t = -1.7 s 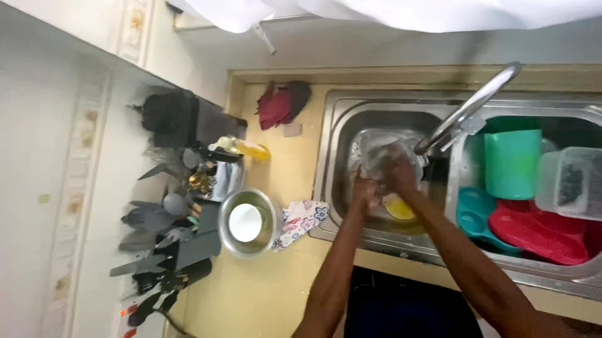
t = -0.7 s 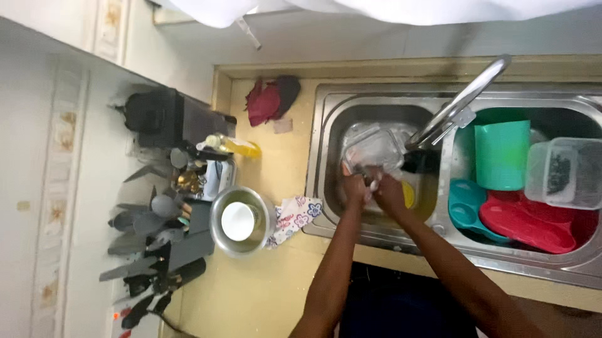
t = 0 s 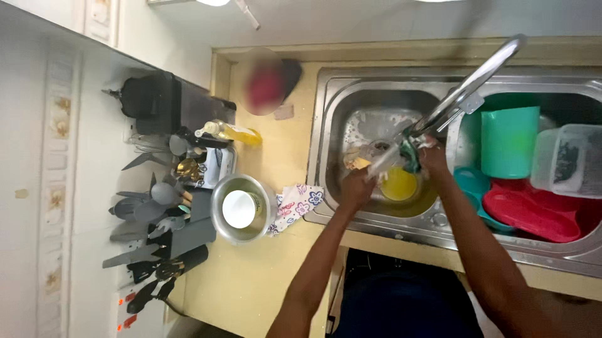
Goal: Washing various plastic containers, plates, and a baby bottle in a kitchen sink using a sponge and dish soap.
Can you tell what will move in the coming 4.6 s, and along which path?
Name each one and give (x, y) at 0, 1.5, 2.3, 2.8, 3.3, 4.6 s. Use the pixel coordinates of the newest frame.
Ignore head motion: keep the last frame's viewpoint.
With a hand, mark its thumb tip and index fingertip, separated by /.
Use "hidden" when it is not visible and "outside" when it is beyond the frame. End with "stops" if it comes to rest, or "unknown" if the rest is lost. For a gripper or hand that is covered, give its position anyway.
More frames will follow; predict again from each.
clear plastic container: (388, 158) (378, 167) (376, 160) (380, 169) (490, 173) (473, 142)
dark green scouring pad: (410, 155) hidden hidden (395, 174) (542, 157) (402, 159)
black plastic cup: (430, 153) (430, 153) (430, 153) (430, 153) (430, 153) (399, 149)
left hand: (377, 175)/(373, 167) (378, 170)/(372, 175) (358, 165)/(350, 163) (371, 176)/(370, 169) (385, 174)/(381, 163) (380, 143)/(381, 148)
right hand: (417, 155)/(422, 148) (384, 133)/(384, 128) (397, 163)/(403, 163) (391, 174)/(398, 154) (519, 170)/(550, 152) (402, 165)/(416, 155)

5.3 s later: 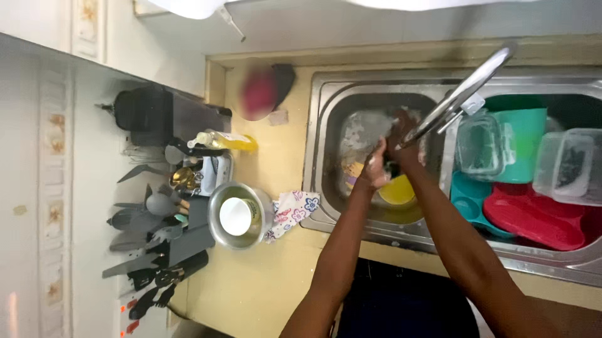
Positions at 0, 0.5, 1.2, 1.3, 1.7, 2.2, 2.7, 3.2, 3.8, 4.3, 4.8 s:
dark green scouring pad: (397, 136) (394, 124) (392, 142) (392, 145) (390, 157) (439, 200) (457, 175) hidden hidden (413, 159) (379, 159)
black plastic cup: (391, 164) (390, 152) (375, 151) (378, 151) (378, 142) (431, 176) (500, 164) (488, 199) stops
clear baby bottle with yellow sleeve: (354, 169) (354, 169) (354, 169) (354, 169) (354, 169) (354, 169) (369, 160) (378, 157) (377, 161) (393, 150) (374, 158)
purple and yellow bottle lid: (352, 181) (352, 181) (352, 181) (352, 181) (352, 181) (352, 181) (369, 179) (388, 177) (385, 183) (393, 172) (386, 179)
left hand: (387, 134)/(406, 136) (400, 164)/(401, 165) (388, 161)/(388, 169) (390, 159)/(392, 168) (393, 139)/(393, 131) (401, 176)/(391, 181) (380, 171)/(355, 153) (372, 150)/(374, 144) (381, 149)/(370, 140) (385, 142)/(382, 136) (371, 143)/(359, 145)
right hand: (389, 121)/(392, 113) (395, 141)/(405, 143) (381, 123)/(384, 116) (389, 112)/(399, 103) (393, 163)/(397, 145) (443, 180)/(449, 170) (455, 183)/(470, 153) (385, 139)/(386, 127) (391, 157)/(396, 158) (407, 126)/(408, 134) (380, 132)/(381, 118)

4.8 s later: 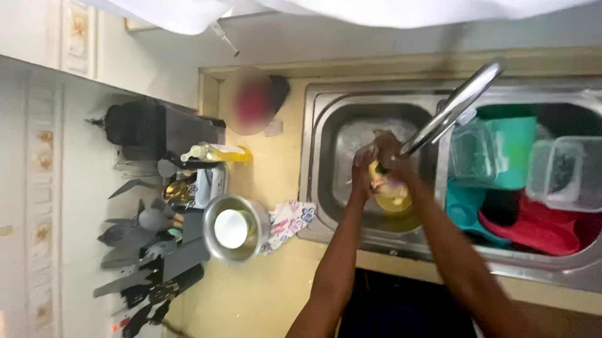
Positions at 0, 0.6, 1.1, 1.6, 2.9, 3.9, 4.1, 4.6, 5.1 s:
dark green scouring pad: (382, 167) hidden hidden hidden (408, 168) (392, 168) (383, 165) (376, 137) (373, 139)
clear baby bottle with yellow sleeve: (378, 167) (376, 150) (382, 156) (377, 151) (392, 143) (375, 134) (367, 138) (371, 163) (372, 172)
purple and yellow bottle lid: (389, 187) hidden hidden hidden hidden (404, 148) (399, 159) (386, 189) (378, 198)
left hand: (372, 151)/(359, 153) (368, 141)/(364, 139) (386, 143)/(371, 140) (384, 142)/(361, 138) (414, 155)/(377, 127) (386, 133)/(362, 136) (388, 142)/(358, 140) (397, 164)/(369, 149) (387, 183)/(360, 160)
right hand: (382, 140)/(382, 126) (381, 141)/(387, 132) (385, 169)/(399, 148) (394, 148)/(401, 144) (426, 142)/(424, 142) (401, 162)/(408, 164) (387, 165)/(396, 155) (381, 142)/(384, 144) (367, 150)/(376, 154)

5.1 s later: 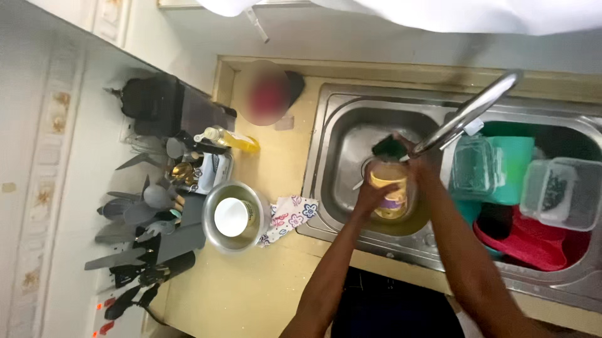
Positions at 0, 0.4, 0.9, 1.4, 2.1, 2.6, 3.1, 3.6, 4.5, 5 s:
dark green scouring pad: (388, 147) (420, 175) (424, 163) (399, 151) stops
clear baby bottle with yellow sleeve: (388, 177) (395, 156) (379, 150) (376, 186) (383, 189) (372, 188) (374, 188) (366, 188) (372, 183) (364, 192)
purple and yellow bottle lid: (390, 204) (403, 180) (395, 165) (396, 183) (397, 174) (395, 196) (395, 199) (386, 194) (388, 196) (383, 199)
left hand: (400, 189)/(374, 166) (413, 160)/(383, 145) (383, 143)/(364, 144) (365, 175)/(367, 183) (368, 181)/(366, 183) (361, 176)/(362, 170) (360, 167)/(365, 166) (353, 168)/(359, 167) (360, 154)/(363, 156) (355, 186)/(355, 175)
right hand: (382, 157)/(389, 161) (422, 169)/(420, 167) (434, 145)/(434, 159) (386, 173)/(391, 175) (407, 155)/(408, 168) (394, 197)/(390, 185) (386, 204)/(388, 189) (381, 208)/(386, 185) (381, 210)/(390, 175) (377, 206)/(378, 171)

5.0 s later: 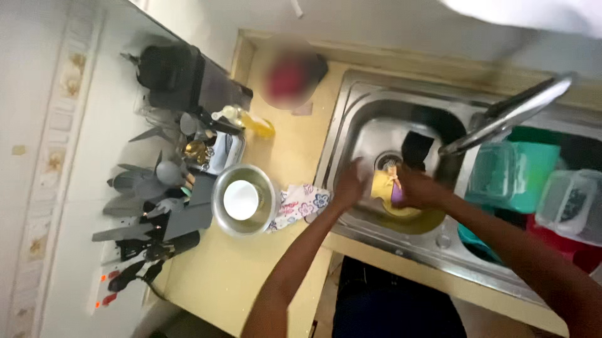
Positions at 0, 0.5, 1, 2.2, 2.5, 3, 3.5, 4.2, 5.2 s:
clear baby bottle with yellow sleeve: (378, 183) (355, 207) (356, 208) (366, 173) (364, 179) (373, 179) (373, 176) (384, 187) (370, 188)
purple and yellow bottle lid: (397, 192) (370, 207) (373, 201) (393, 167) (388, 185) (395, 188) (398, 179) (407, 193) (404, 187)
left hand: (369, 177)/(369, 165) (348, 228)/(352, 193) (361, 228)/(354, 203) (363, 186)/(353, 158) (361, 179)/(357, 160) (377, 165)/(369, 148) (365, 181)/(365, 158) (387, 193)/(378, 161) (364, 173)/(359, 172)
right hand: (391, 198)/(396, 163) (372, 228)/(366, 198) (388, 200)/(359, 186) (408, 160)/(401, 159) (389, 173)/(380, 179) (410, 174)/(401, 178) (393, 199)/(407, 172) (410, 172)/(389, 186) (400, 189)/(406, 187)

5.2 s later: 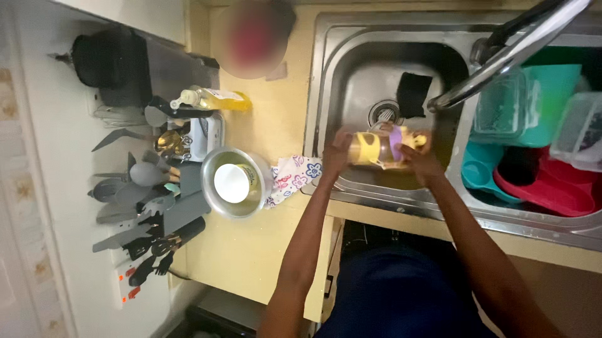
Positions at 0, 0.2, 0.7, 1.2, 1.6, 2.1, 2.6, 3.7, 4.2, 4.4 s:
dark green scouring pad: (413, 95) (413, 95) (413, 95) (386, 104) (345, 133) (333, 129) (346, 111) (381, 122) (373, 135) (372, 105)
clear baby bottle with yellow sleeve: (364, 148) (351, 138) (358, 129) (372, 119) (356, 138) (352, 136) hidden (374, 136) (371, 125) (367, 116)
purple and yellow bottle lid: (402, 143) (420, 138) (393, 160) stops
small pinkish soap bar: (277, 71) (277, 71) (277, 71) (277, 71) (277, 71) hidden hidden (405, 78) (399, 83) hidden
left hand: (355, 135)/(351, 133) (358, 140)/(341, 118) (372, 143)/(349, 132) (369, 120)/(364, 108) (347, 120)/(361, 117) (356, 134)/(348, 118) (354, 108)/(370, 100) (373, 101)/(386, 99) (369, 108)/(380, 108) (360, 105)/(375, 103)
right hand: (398, 145)/(404, 141) (405, 150)/(427, 131) (403, 129)/(411, 133) (383, 127)/(394, 128) (289, 94)/(289, 84) (308, 79)/(296, 67) (348, 100)/(368, 80) (392, 79)/(399, 77) (390, 79)/(397, 76) (362, 113)/(371, 106)

